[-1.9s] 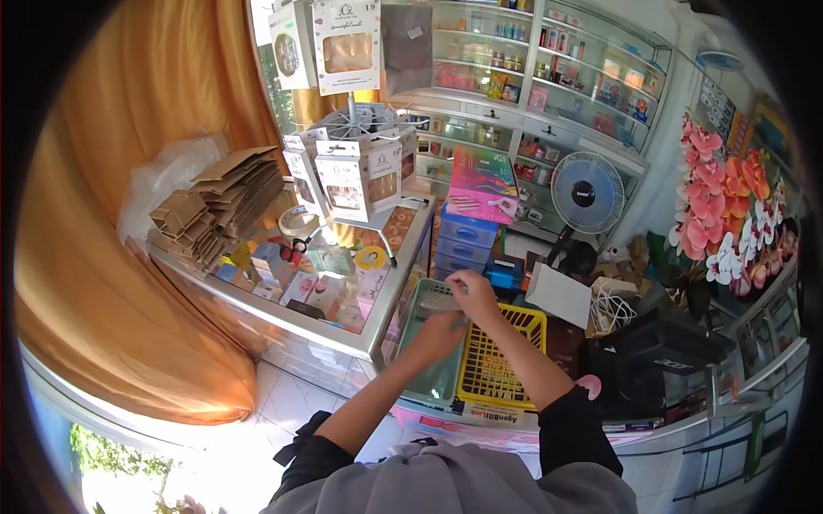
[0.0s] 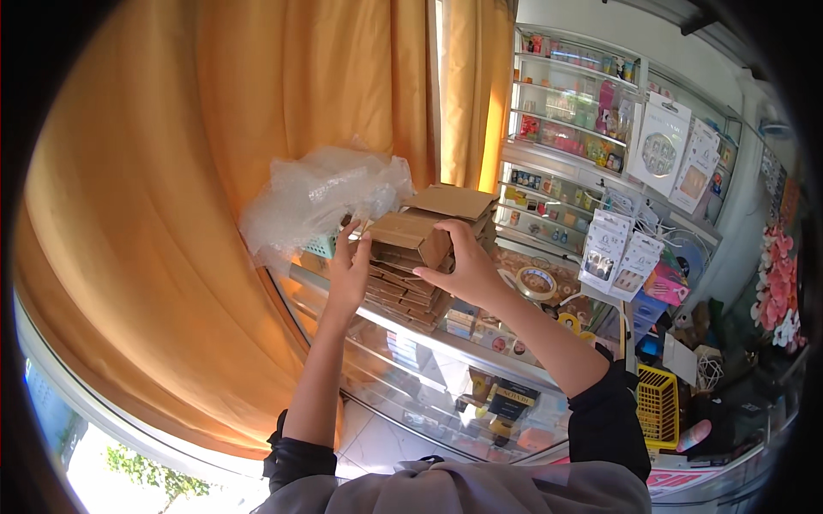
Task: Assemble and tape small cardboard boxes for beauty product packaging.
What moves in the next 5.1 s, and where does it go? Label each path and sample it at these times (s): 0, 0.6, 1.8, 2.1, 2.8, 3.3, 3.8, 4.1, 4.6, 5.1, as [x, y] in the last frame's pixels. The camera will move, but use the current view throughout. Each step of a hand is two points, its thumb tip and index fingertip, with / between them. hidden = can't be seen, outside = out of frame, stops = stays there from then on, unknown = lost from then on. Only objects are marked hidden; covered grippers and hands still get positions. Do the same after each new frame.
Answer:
small brown cardboard box: [409, 239] [469, 251] [516, 301] [506, 300] [505, 300] [506, 302] [497, 303] [498, 303] [505, 304] [506, 305]
left hand: [368, 234]/[358, 222] [461, 290]/[440, 224] [505, 321]/[475, 275] [508, 316]/[471, 271] [498, 314]/[478, 285] [498, 312]/[485, 292] [483, 315]/[482, 297] [481, 317]/[481, 299] [487, 304]/[477, 281] [486, 299]/[489, 280]
right hand: [421, 272]/[440, 226] [504, 252]/[496, 224] [532, 318]/[539, 300] [512, 320]/[530, 298] [517, 319]/[533, 292] [520, 316]/[535, 286] [521, 316]/[529, 286] [523, 315]/[524, 292] [528, 303]/[525, 297] [529, 304]/[528, 283]

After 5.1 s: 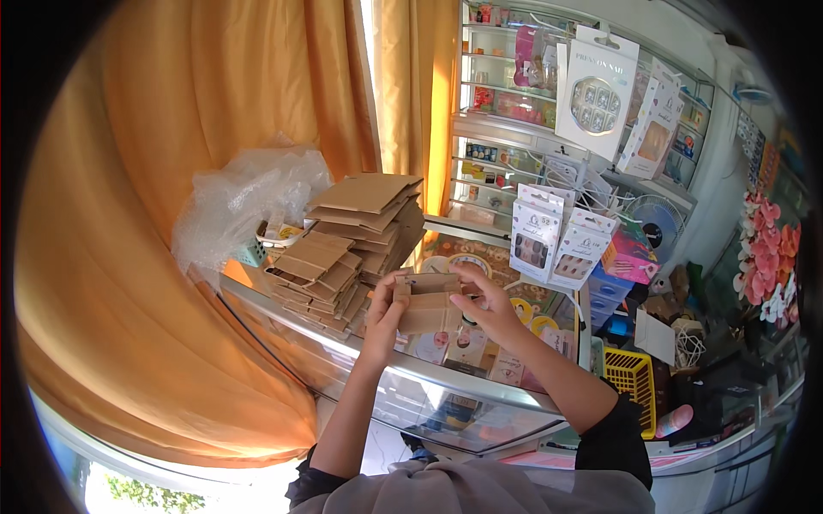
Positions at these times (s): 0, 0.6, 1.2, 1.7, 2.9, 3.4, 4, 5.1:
small brown cardboard box: [428, 302] [433, 308] [429, 304] [429, 306] [426, 316] stops
roll of clear tape: [469, 265] [469, 265] [469, 265] [451, 239] [433, 260] [421, 267] stops
left hand: [405, 297]/[407, 275] [419, 288]/[413, 293] [421, 286]/[415, 277] [419, 286]/[414, 278] [424, 289]/[432, 277] [422, 292]/[424, 292] [423, 296]/[435, 287] [410, 286]/[417, 271]
right hand: [454, 298]/[453, 274] [460, 292]/[453, 280] [473, 291]/[462, 278] [454, 271]/[458, 259] [435, 303]/[436, 285] [435, 305]/[429, 288] [433, 308]/[430, 287] [433, 307]/[432, 295]

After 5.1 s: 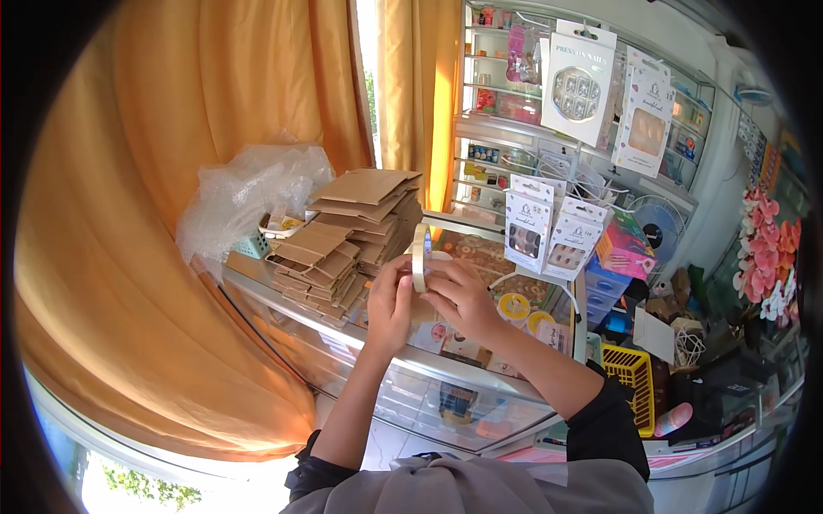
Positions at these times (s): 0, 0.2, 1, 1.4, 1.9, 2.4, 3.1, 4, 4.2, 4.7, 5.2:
left hand: [404, 276]/[411, 261] [406, 278]/[411, 260] [419, 280]/[425, 254] [422, 280]/[434, 266] [420, 271]/[430, 281] [416, 270]/[434, 273] [420, 276]/[435, 272] [421, 273]/[435, 272] [420, 272]/[433, 262] stops

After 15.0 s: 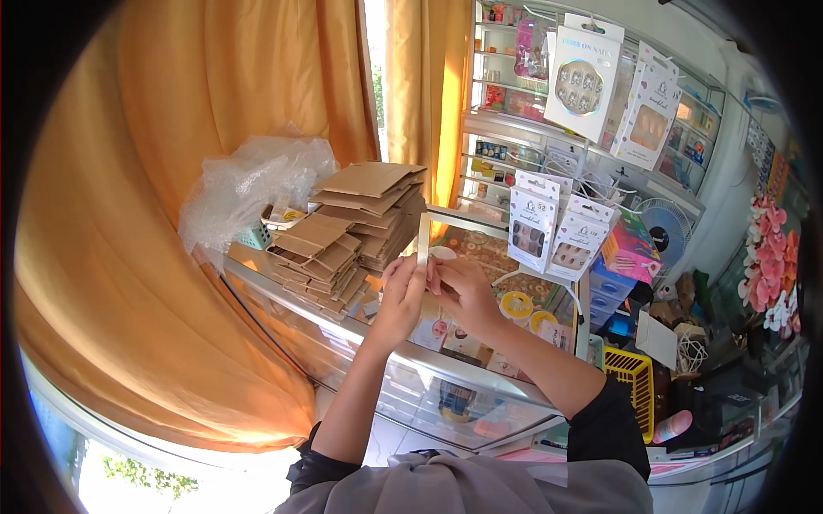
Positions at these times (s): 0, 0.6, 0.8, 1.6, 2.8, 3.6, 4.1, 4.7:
small brown cardboard box: [430, 306] [429, 305] [424, 304] [423, 304] [428, 304] [435, 286] [436, 287] [425, 298]
roll of clear tape: [423, 247] [424, 247] [422, 248] [423, 247] [429, 258] [443, 263] [445, 267] [444, 273]
left hand: [422, 267]/[432, 278] [421, 266]/[432, 282] [403, 260]/[427, 275] [408, 261]/[413, 256] [415, 290]/[414, 286] [422, 299]/[425, 295] [432, 304]/[432, 300] [402, 280]/[404, 269]
right hand: [431, 293]/[432, 280] [434, 291]/[434, 277] [432, 289]/[429, 273] [429, 286]/[428, 272] [435, 282]/[434, 274] [426, 269]/[429, 258] [427, 267]/[417, 249] [424, 259]/[422, 255]

